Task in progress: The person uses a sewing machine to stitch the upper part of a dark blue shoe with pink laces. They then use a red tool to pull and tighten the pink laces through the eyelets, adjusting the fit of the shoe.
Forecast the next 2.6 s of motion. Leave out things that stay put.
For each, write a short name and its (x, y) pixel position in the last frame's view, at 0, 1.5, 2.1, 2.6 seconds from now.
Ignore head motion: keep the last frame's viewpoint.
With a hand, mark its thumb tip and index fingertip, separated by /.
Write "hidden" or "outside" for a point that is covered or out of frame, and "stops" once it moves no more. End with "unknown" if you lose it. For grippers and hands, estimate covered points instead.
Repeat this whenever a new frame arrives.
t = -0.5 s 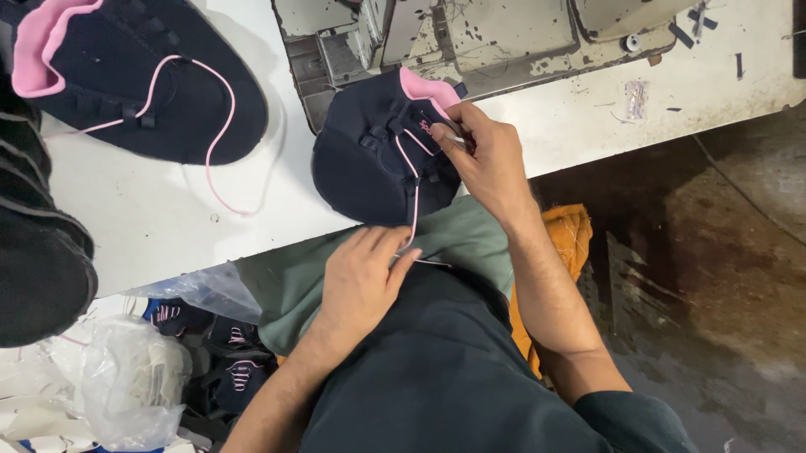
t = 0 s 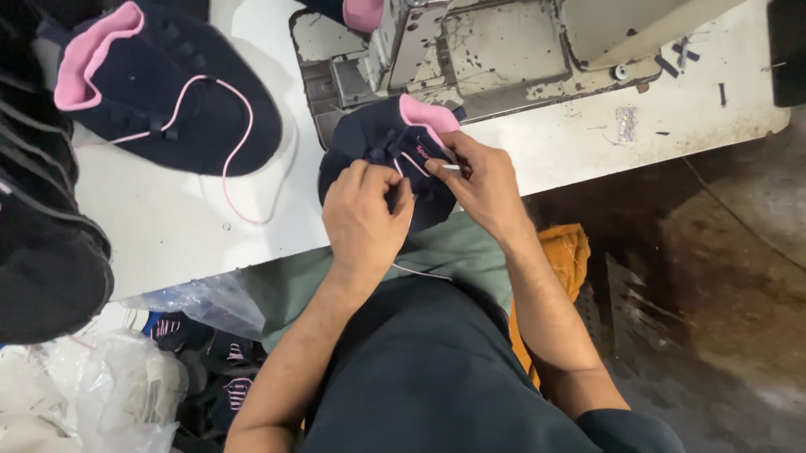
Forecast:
dark blue shoe upper with pink collar: (392, 154) (404, 181) (414, 176) (409, 186)
pink shoelace: (401, 171) (361, 184) (437, 204) (384, 258)
small metal hand tool: (452, 167) (471, 159) (459, 163) (473, 158)
left hand: (408, 182)/(391, 184) (280, 241)/(268, 217) (424, 227)/(409, 220) (337, 329)/(326, 319)
right hand: (429, 164)/(439, 140) (448, 149)/(445, 133) (453, 161)/(452, 139) (453, 148)/(455, 138)

